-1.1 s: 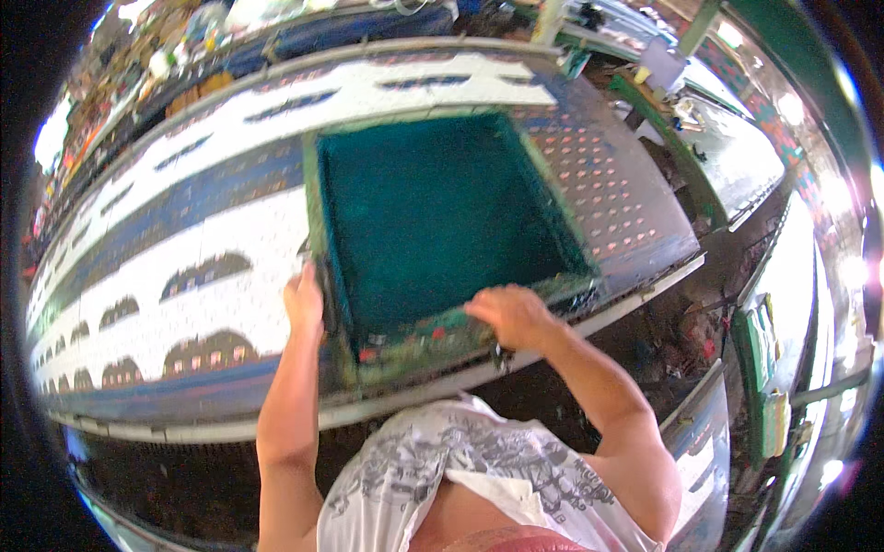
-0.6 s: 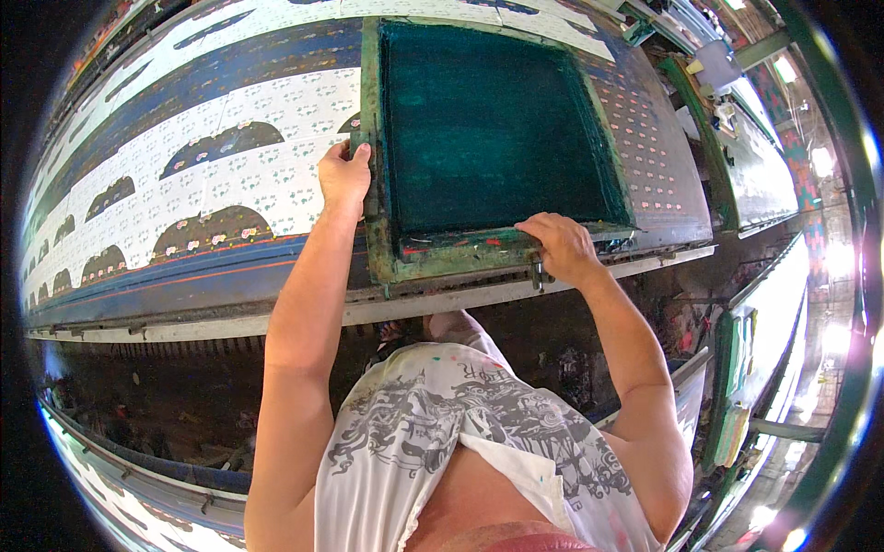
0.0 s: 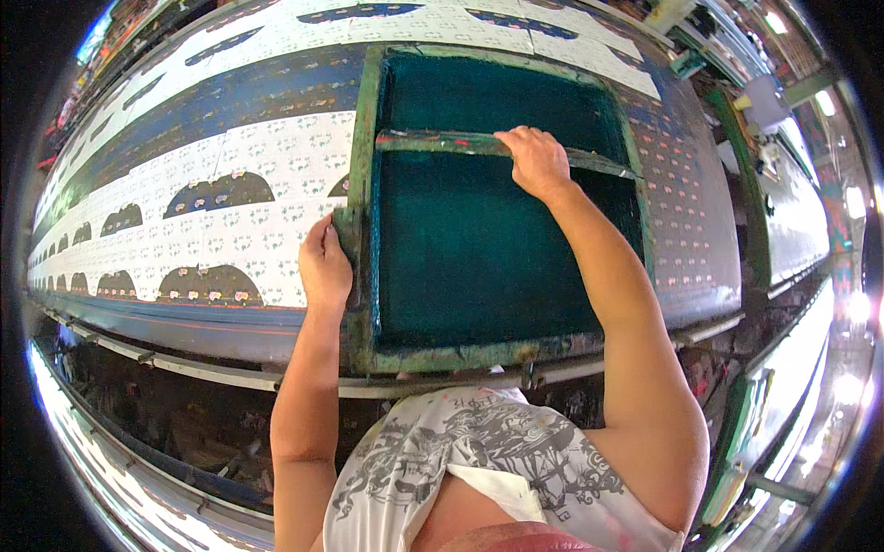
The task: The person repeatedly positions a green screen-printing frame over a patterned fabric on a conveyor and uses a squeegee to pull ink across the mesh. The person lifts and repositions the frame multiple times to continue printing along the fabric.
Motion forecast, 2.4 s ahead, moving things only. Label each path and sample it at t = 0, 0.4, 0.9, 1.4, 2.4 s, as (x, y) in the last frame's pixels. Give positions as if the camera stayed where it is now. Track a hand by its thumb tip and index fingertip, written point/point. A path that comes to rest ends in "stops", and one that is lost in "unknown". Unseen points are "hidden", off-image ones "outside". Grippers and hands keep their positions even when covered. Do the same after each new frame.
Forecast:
green screen-printing frame: (497, 207) (489, 197) (497, 202) (508, 211) (520, 189)
long ink-stained squeegee: (504, 148) (499, 78) (511, 94) (518, 267) (597, 327)
left hand: (328, 228)/(332, 216) (324, 238)/(323, 237) (324, 226)/(324, 224) (323, 214)/(324, 205) (372, 254)/(366, 231)
right hand: (519, 155)/(500, 136) (513, 84)/(498, 70) (527, 101)/(511, 91) (533, 273)/(519, 258) (676, 312)/(677, 307)

